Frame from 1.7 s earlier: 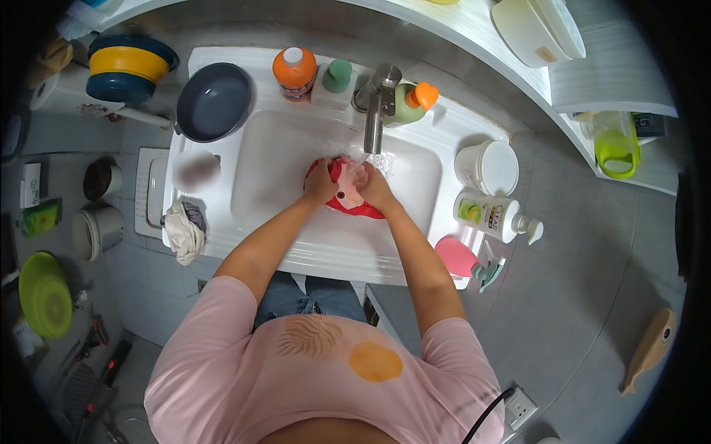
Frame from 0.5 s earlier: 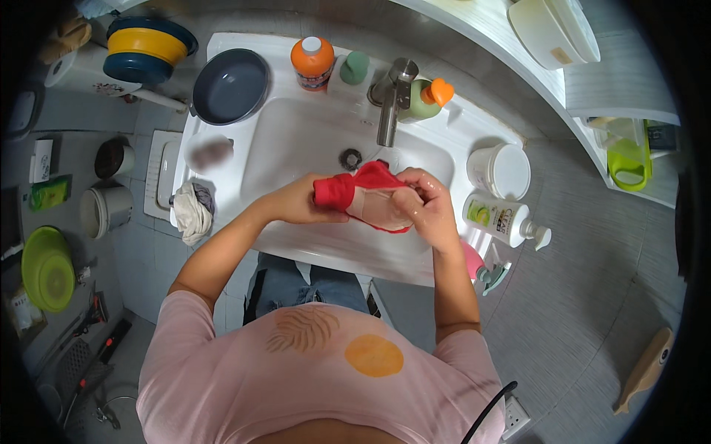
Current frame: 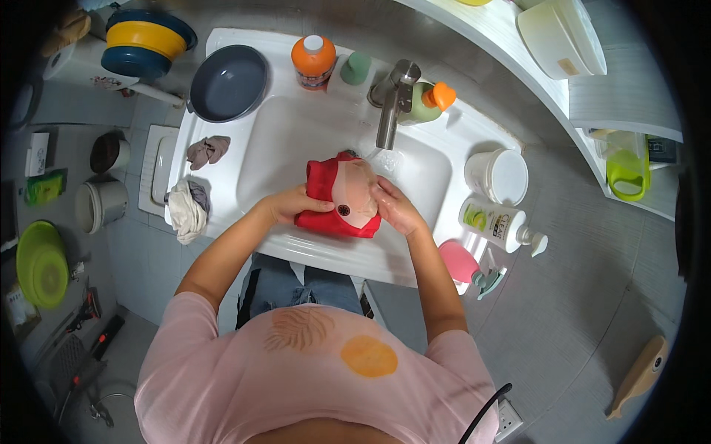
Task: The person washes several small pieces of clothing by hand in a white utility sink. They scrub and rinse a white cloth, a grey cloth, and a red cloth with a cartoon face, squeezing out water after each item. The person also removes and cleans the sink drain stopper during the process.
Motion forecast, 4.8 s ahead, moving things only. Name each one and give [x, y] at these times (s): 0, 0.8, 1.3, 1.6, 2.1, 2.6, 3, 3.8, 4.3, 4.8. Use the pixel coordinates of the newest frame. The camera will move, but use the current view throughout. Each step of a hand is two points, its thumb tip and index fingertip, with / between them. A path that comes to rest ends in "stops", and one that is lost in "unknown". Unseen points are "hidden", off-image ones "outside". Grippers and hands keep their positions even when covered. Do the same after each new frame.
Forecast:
red cloth with cartoon face: [342, 198] [359, 201] [342, 171] [346, 171] [340, 167] [333, 165] [331, 162] [332, 157] [338, 161] [351, 190]
left hand: [333, 205]/[343, 192] [319, 169]/[335, 158] [332, 193]/[343, 176] [335, 188]/[344, 167] [325, 190]/[333, 170] [304, 171]/[307, 152] [339, 186]/[329, 185] [334, 186]/[332, 183] [330, 192]/[329, 173] [347, 180]/[357, 162]
right hand: [369, 190]/[366, 180] [389, 186]/[385, 189] [352, 168]/[358, 166] [360, 161]/[367, 160] [347, 163]/[352, 159] [368, 176]/[375, 171] [365, 173]/[370, 171] [364, 170]/[366, 169] [359, 175]/[371, 165] [374, 189]/[364, 175]

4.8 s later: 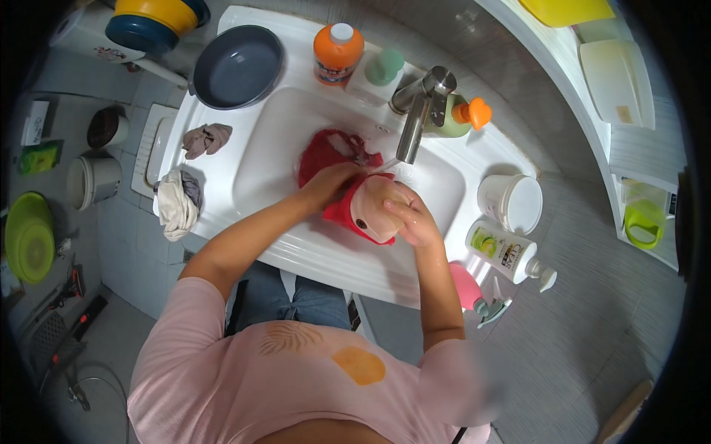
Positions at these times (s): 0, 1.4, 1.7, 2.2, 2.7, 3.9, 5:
red cloth with cartoon face: [360, 198] [409, 250] [363, 203] [356, 199] [358, 192] [361, 192] [344, 200]
left hand: [355, 186]/[368, 167] [391, 215]/[422, 215] [361, 184]/[365, 184] [352, 173]/[346, 170] [350, 172]/[355, 168] [364, 167]/[362, 164] [348, 205]/[351, 193]
right hand: [387, 201]/[376, 183] [431, 227]/[433, 215] [386, 174]/[385, 172] [363, 165]/[366, 159] [377, 160]/[382, 163] [383, 169]/[385, 162] [356, 171]/[353, 175]

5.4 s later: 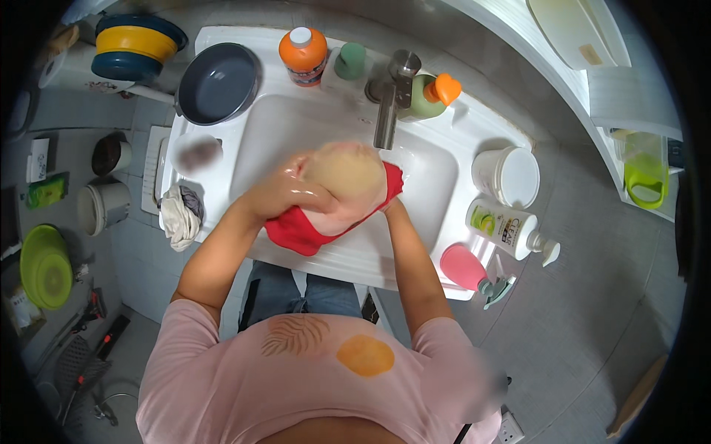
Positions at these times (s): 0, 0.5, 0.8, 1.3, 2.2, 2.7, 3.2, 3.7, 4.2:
red cloth with cartoon face: [336, 195] [336, 176] [330, 178] [323, 167] [339, 179] [347, 188] [339, 181] stops
left hand: [326, 204]/[342, 168] [302, 187]/[297, 170] [315, 173]/[308, 162] [313, 148]/[329, 145] [336, 164]/[336, 161] [340, 152]/[347, 159] [327, 182]/[331, 178] [325, 176]/[328, 172] [312, 175]/[319, 174]
right hand: [350, 183]/[351, 160] [383, 163]/[399, 154] [366, 178]/[380, 154] [309, 191]/[308, 179] [363, 176]/[366, 170] [366, 152]/[372, 154] [365, 176]/[378, 157] [371, 173]/[377, 163] [361, 179]/[358, 191]

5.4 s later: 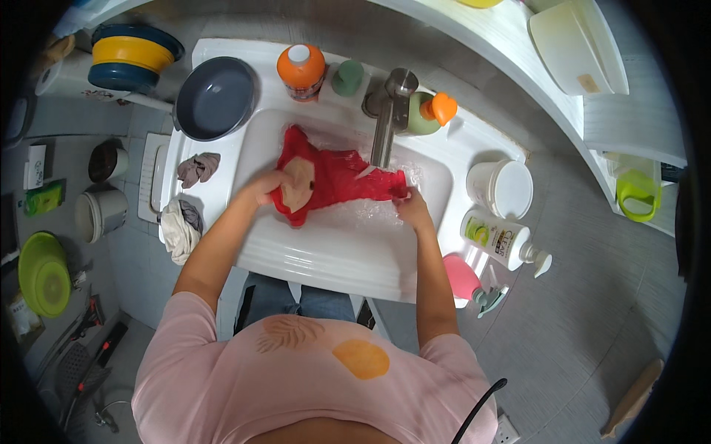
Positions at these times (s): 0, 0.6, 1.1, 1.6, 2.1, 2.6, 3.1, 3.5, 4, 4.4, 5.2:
red cloth with cartoon face: [328, 178] [325, 178] [317, 182] [316, 186] [321, 195] [314, 195] [322, 193] [310, 181] [309, 178] [321, 191] [309, 214]
left hand: [293, 183]/[301, 176] [287, 183]/[294, 175] [296, 185]/[301, 179] [308, 171]/[322, 174] [315, 188]/[325, 182] [315, 198]/[321, 182] [312, 201]/[317, 181] [309, 190]/[317, 177] [314, 182]/[317, 176] [311, 177]/[318, 180] [320, 170]/[325, 183]
right hand: [400, 199]/[401, 192] [386, 192]/[388, 164] [361, 188]/[371, 180] [327, 202]/[323, 189] [338, 199]/[349, 169] [330, 192]/[336, 183] [357, 184]/[348, 180] [313, 208]/[327, 182] [311, 221]/[327, 184] [311, 208]/[310, 193] [328, 250]/[291, 242]

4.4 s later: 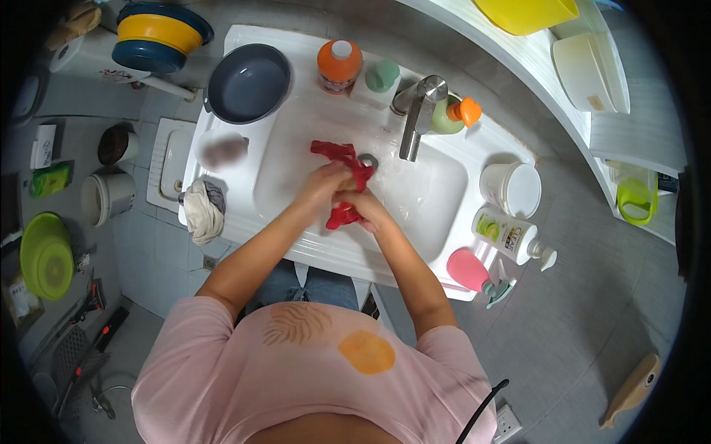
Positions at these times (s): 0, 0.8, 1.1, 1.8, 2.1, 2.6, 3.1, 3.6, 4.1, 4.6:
red cloth with cartoon face: [347, 180] [355, 196] [336, 170] [319, 201] [328, 204] [326, 205] [312, 208] [304, 178] [231, 74] [251, 72]
left hand: [339, 166]/[344, 170] [366, 156]/[368, 168] [360, 165]/[358, 166] [328, 145]/[330, 146] [320, 139]/[348, 137] [283, 160]/[369, 137] [326, 131]/[322, 134] [310, 145]/[308, 147] [239, 65]/[242, 54] [255, 64]/[242, 48]
right hand: [337, 196]/[334, 182] [376, 227]/[334, 221] [324, 197]/[328, 190] [316, 194]/[300, 217] [345, 189]/[307, 210] [352, 198]/[295, 203] [313, 236]/[295, 226] [303, 204]/[321, 178] [251, 111]/[265, 81] [313, 202]/[319, 193]

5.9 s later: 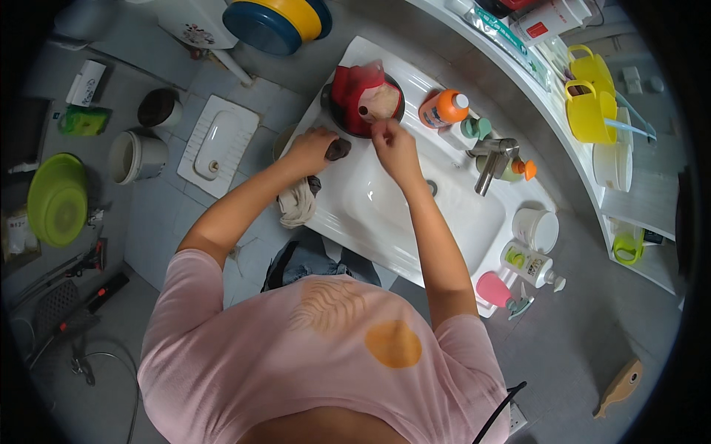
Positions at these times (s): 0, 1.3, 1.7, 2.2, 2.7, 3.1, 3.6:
small grey-brown cloth: [334, 149] [421, 207] [433, 221] [446, 223] [467, 219] [456, 215] [405, 192]
left hand: [324, 147]/[332, 135] [369, 180]/[373, 169] [371, 182]/[366, 177] [395, 174]/[394, 176] [450, 236]/[463, 230] [415, 207]/[425, 191] [394, 202]/[404, 184]
right hand: [375, 137]/[373, 132] [449, 229]/[451, 226] [482, 242]/[484, 234] [498, 242]/[495, 235] [473, 214]/[468, 213] [496, 199]/[488, 192] [425, 208]/[431, 203]

